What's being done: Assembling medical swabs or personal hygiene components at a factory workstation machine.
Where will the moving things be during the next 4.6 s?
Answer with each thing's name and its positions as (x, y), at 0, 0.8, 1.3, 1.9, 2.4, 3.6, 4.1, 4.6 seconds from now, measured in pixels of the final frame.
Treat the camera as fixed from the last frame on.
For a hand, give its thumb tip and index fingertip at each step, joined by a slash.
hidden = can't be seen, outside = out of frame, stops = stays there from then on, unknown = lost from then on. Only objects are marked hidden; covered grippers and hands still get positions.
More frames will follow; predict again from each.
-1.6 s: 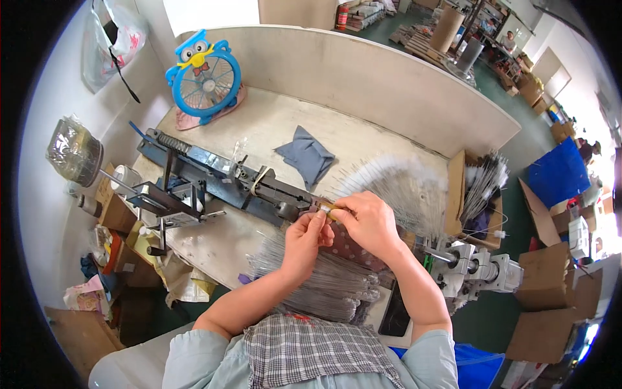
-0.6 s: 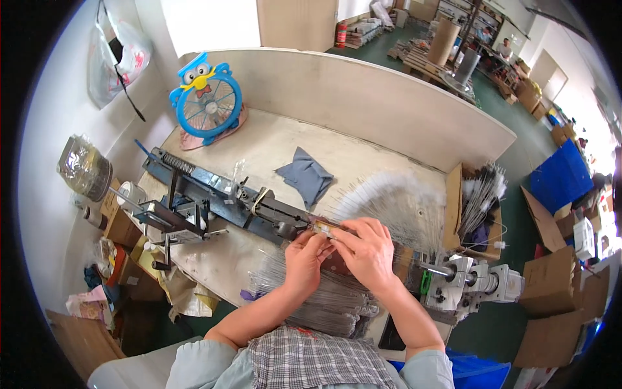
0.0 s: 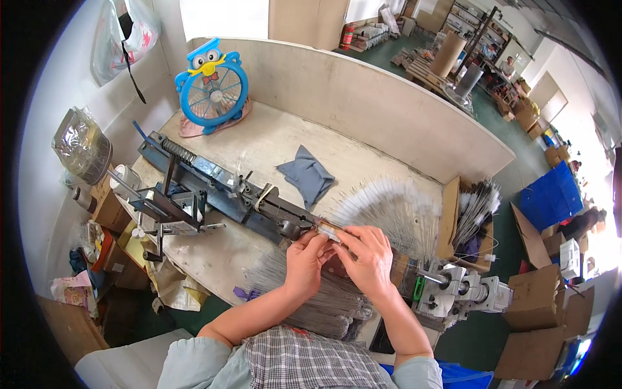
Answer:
left hand: (322, 236)/(327, 232) (290, 226)/(324, 230) (234, 248)/(238, 239) (164, 242)/(172, 242) (322, 240)/(330, 247) (373, 254)/(369, 251) (305, 288)/(297, 286) (319, 299)/(312, 294)
right hand: (339, 247)/(341, 234) (353, 252)/(355, 246) (377, 325)/(399, 314) (378, 329)/(409, 322) (367, 295)/(373, 291) (365, 284)/(355, 278) (340, 271)/(329, 265) (405, 240)/(396, 231)

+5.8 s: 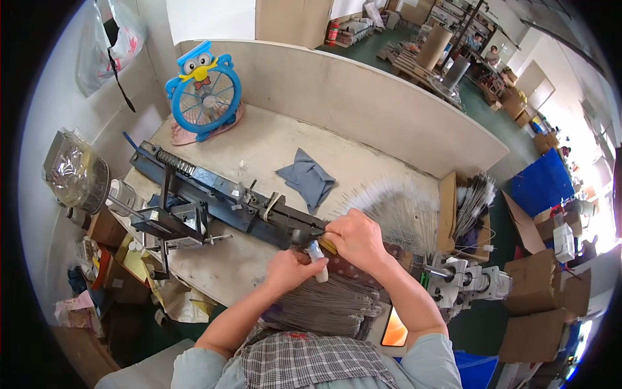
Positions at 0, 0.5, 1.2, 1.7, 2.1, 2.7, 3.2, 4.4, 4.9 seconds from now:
yellow brass bristle clip: (328, 245) (328, 244) (338, 261) (372, 246) (363, 247) (345, 240) hidden (343, 240) (343, 240)
wire brush with white bristles: (330, 231) (333, 235) (333, 235) (333, 235) (333, 235) (335, 236) (333, 235) (337, 235) (343, 240)
white bristle tuft: hidden hidden (213, 239) (354, 244) (332, 233) (334, 236) (333, 234) (337, 235) (339, 236)
left hand: (329, 262)/(317, 271) (323, 263)/(315, 257) (210, 243)/(216, 246) (349, 253)/(353, 254) (335, 242)/(339, 244) (321, 234)/(338, 243) (328, 239)/(335, 239) (331, 240)/(335, 235) (324, 238)/(334, 236)
right hand: (331, 235)/(332, 237) (341, 261)/(338, 250) (343, 265)/(342, 256) (381, 252)/(380, 243) (373, 251)/(374, 243) (347, 238)/(348, 234) (343, 244)/(343, 231) (348, 248)/(351, 235) (360, 251)/(363, 240)

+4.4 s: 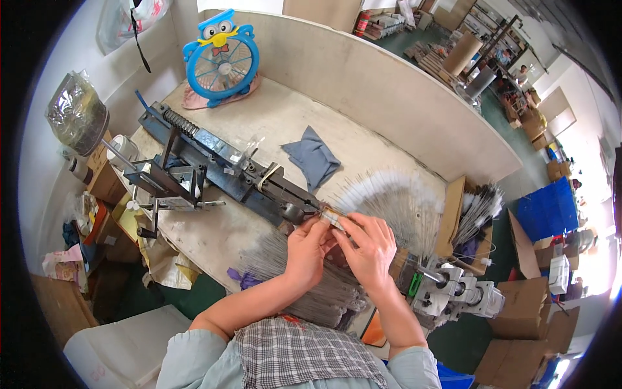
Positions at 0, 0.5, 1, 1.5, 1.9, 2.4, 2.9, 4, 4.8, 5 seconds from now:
white-wrapped clamp lever: (306, 238) (306, 238) (306, 238) (306, 238) (306, 238) (270, 222) (267, 218) (267, 218) (319, 246) (313, 241)
black bristle feeder crank: (147, 232) (147, 232) (147, 232) (135, 218) (144, 232) stops
wire brush with white bristles: (332, 218) (337, 223) (337, 223) (337, 223) (337, 223) (337, 223) (404, 190) hidden hidden hidden
wire brush with white bristles: hidden hidden hidden hidden hidden (364, 299) (413, 265) (325, 206) (320, 209) (319, 210)
left hand: (325, 221)/(331, 218) (318, 219)/(329, 219) (301, 227)/(318, 225) (129, 212)/(135, 217) (214, 233)/(224, 229) (275, 213)/(302, 235) (395, 263)/(399, 254) (269, 225)/(282, 233) (310, 226)/(306, 238) (301, 217)/(312, 229)
right hand: (341, 233)/(346, 220) (353, 238)/(358, 227) (362, 254)/(364, 243) (367, 300)/(367, 295) (381, 308)/(377, 303) (421, 307)/(422, 301) (436, 274)/(435, 265) (318, 215)/(320, 216) stops

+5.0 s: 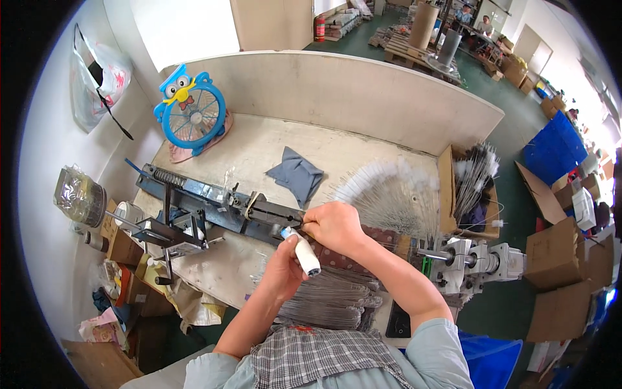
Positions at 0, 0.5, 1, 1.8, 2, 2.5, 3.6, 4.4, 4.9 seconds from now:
yellow brass bristle clip: (316, 236) (315, 237) (312, 237) (328, 263) (331, 261) (359, 237) (323, 231) (318, 228) (318, 231)
white bristle tuft: hidden hidden hidden (211, 244) (212, 243) (348, 236) (316, 226) stops
left hand: (291, 233)/(306, 241) (312, 250)/(309, 256) (300, 258)/(293, 253) (209, 248)/(214, 248) (211, 248)/(215, 248) (342, 246)/(347, 246) (307, 227)/(325, 234) (315, 232)/(317, 229) (309, 232)/(315, 230)
right hand: (307, 226)/(308, 225) (315, 227)/(318, 221) (317, 244)/(317, 231) (339, 265)/(337, 256) (345, 262)/(339, 252) (372, 240)/(368, 230) (329, 229)/(330, 224) (332, 240)/(330, 229) (326, 238)/(324, 224)

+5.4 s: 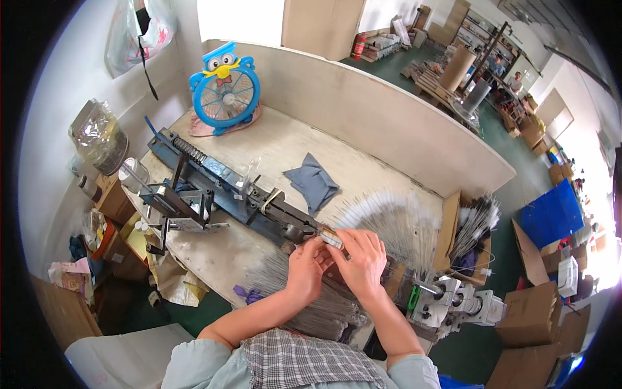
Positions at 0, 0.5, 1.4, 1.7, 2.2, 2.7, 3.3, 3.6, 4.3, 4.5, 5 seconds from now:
white-wrapped clamp lever: (305, 257) (305, 257) (305, 257) (305, 257) (305, 257) (319, 266) (279, 237) (279, 237) (279, 237) (279, 237) (310, 261)
wire brush with white bristles: (331, 239) (328, 237) (343, 242) (343, 242) (343, 242) (343, 242) (343, 242) (338, 259) hidden hidden hidden
wire brush with white bristles: hidden hidden hidden hidden hidden hidden (334, 288) (399, 273) (325, 247) (318, 230) (321, 231)
left hand: (320, 240)/(326, 239) (327, 244)/(329, 238) (303, 253)/(309, 246) (176, 241)/(183, 244) (177, 244)/(186, 245) (324, 257)/(325, 264) (309, 288)/(316, 300) (383, 282)/(386, 273) (312, 272)/(314, 266) (276, 250)/(281, 258) (307, 258)/(297, 263)
right hand: (336, 249)/(339, 234) (337, 252)/(340, 239) (360, 277)/(360, 268) (351, 298)/(353, 292) (360, 298)/(360, 299) (369, 299)/(368, 297) (401, 305)/(398, 290) (444, 265)/(444, 260) (351, 259)/(355, 258) (318, 238)/(321, 237) (324, 241)/(326, 236)

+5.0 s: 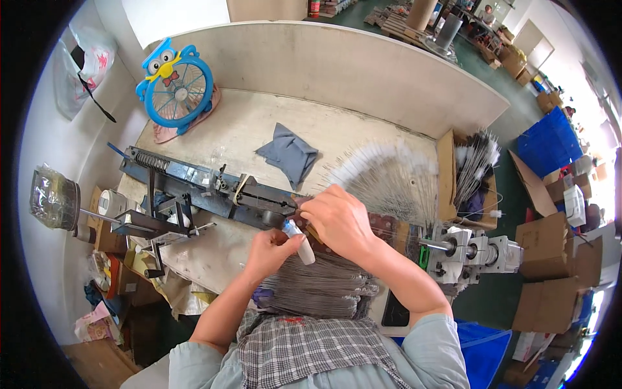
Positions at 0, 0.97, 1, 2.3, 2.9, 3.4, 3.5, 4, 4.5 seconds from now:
yellow brass bristle clip: (313, 232) (316, 244) (315, 244) (366, 224) (331, 204) (323, 218) (320, 216) (316, 213) (311, 209)
white bristle tuft: hidden (197, 229) (197, 229) (350, 220) (314, 211) (312, 214) stops
left hand: (299, 238)/(292, 244) (196, 234)/(204, 237) (196, 234)/(204, 236) (347, 228)/(350, 232) (313, 217)/(318, 221) (299, 214)/(319, 223) (287, 211)/(316, 217) (305, 218)/(311, 215) (311, 218)/(316, 212)
right hand: (310, 218)/(311, 212) (319, 248)/(322, 239) (320, 248)/(323, 239) (373, 227)/(370, 219) (340, 208)/(343, 203) (326, 213)/(327, 213) (322, 215)/(325, 210) (319, 223)/(317, 210) (327, 226)/(324, 212)

